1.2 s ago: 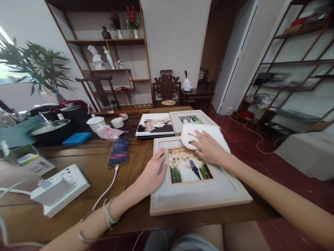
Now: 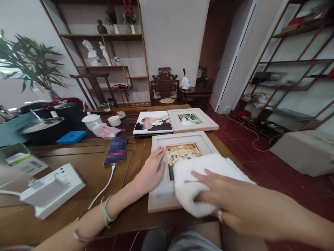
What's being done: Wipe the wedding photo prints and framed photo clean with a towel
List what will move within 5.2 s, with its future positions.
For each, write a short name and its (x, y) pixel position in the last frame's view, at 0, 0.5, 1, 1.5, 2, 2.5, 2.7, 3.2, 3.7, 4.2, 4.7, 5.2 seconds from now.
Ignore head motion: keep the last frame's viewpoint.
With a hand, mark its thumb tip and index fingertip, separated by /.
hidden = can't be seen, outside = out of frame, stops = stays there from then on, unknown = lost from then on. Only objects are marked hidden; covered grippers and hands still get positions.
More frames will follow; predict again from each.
white towel: (209, 183) (197, 137) (209, 192) (191, 137) (207, 185) (183, 152) (188, 173) (239, 169) (172, 136) (212, 134) (242, 182) (201, 135)
left hand: (165, 161)/(166, 151) (163, 161)/(168, 151) (163, 161)/(168, 151) (163, 160)/(167, 151) (162, 160)/(168, 152) (160, 153)/(161, 143) (159, 153)/(162, 145) (169, 165)/(169, 154) (169, 166)/(171, 155) (169, 165)/(170, 154) (167, 162)/(169, 152) (168, 162)/(170, 153)
right hand: (221, 204)/(194, 207) (197, 151)/(181, 145) (219, 217)/(199, 225) (190, 151)/(176, 145) (220, 213)/(195, 214) (172, 168)/(162, 161) (179, 201)/(170, 197) (248, 195)/(227, 193) (176, 144)/(165, 142) (214, 142)/(200, 144) (247, 205)/(215, 199) (202, 148)/(190, 142)

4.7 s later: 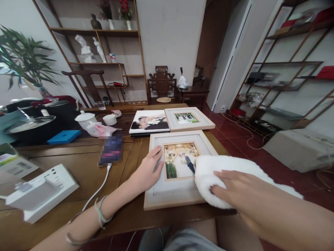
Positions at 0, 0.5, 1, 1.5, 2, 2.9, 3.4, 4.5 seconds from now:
white towel: (237, 180) (198, 134) (216, 172) (198, 143) (203, 162) (200, 178) (191, 141) (193, 152)
right hand: (243, 202)/(211, 197) (199, 146)/(187, 141) (226, 197)/(201, 190) (197, 158)/(185, 155) (202, 183)/(184, 175) (211, 207)/(188, 200) (190, 156)/(177, 153) (195, 168)/(181, 167)

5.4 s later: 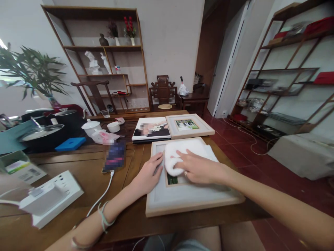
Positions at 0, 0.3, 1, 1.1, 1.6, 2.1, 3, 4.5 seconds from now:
white towel: (188, 158) (198, 185) (184, 166) (187, 180) (222, 168) (172, 140) (201, 142) (214, 168)
left hand: (163, 165)/(166, 157) (162, 166)/(166, 157) (160, 160)/(164, 151) (163, 161)/(166, 153) (168, 172)/(167, 158) (167, 168)/(168, 162) (166, 168)/(169, 159) (164, 166)/(167, 157)
right hand: (188, 171)/(176, 172) (211, 208)/(186, 209) (177, 189)/(166, 185) (185, 205)/(171, 203) (231, 189)/(215, 187) (175, 149)/(163, 149) (207, 154)/(196, 151) (213, 189)/(196, 182)

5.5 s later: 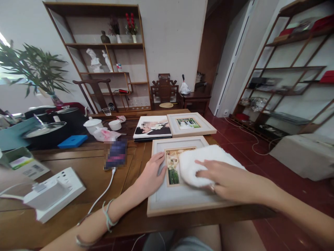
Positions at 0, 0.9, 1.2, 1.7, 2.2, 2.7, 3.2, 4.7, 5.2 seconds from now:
white towel: (210, 166) (196, 140) (207, 171) (198, 151) (201, 168) (196, 159) (191, 155) (206, 177) (220, 162)
right hand: (215, 185)/(198, 184) (195, 154)/(183, 150) (214, 192)/(197, 191) (199, 165)/(187, 159) (209, 187)/(192, 186) (195, 175)/(182, 168) (195, 170)/(180, 170) (215, 202)/(196, 207) (230, 183)/(213, 178)

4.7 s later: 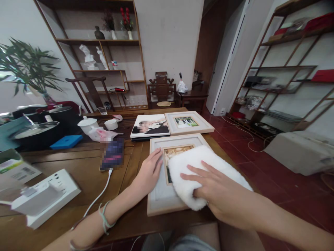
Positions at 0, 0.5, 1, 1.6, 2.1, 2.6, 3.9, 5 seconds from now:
white towel: (205, 176) (218, 160) (175, 134) (206, 136) (198, 139) (216, 185) (199, 162) (200, 161)
left hand: (162, 160)/(165, 152) (166, 165)/(168, 156) (166, 165)/(170, 157) (165, 164)/(168, 154) stops
right hand: (214, 200)/(195, 205) (228, 180)/(212, 176) (176, 146)/(166, 147) (209, 143)/(199, 147) (199, 153)/(190, 150) (217, 218)/(200, 208) (197, 180)/(190, 176) (197, 177)/(183, 169)

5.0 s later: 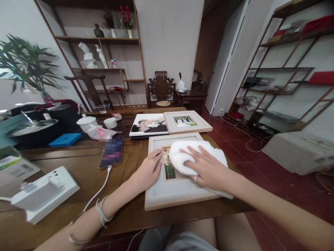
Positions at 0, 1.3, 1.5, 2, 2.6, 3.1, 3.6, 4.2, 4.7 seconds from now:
white towel: (197, 159) (184, 136) (184, 144) (195, 181) (178, 151) (214, 171) (207, 122) (186, 136) (200, 130)
left hand: (162, 162)/(166, 153) (162, 162)/(166, 153) (162, 161)/(166, 153) (162, 161)/(165, 152) (157, 154)/(156, 141) (164, 161)/(165, 154) stops
right hand: (195, 175)/(181, 166) (185, 150)/(172, 144) (183, 157)/(169, 154) (213, 203)/(189, 203) (171, 165)/(159, 164) (223, 193)/(208, 197) (207, 129)/(203, 121) (192, 146)/(181, 148) (206, 138)/(195, 137)

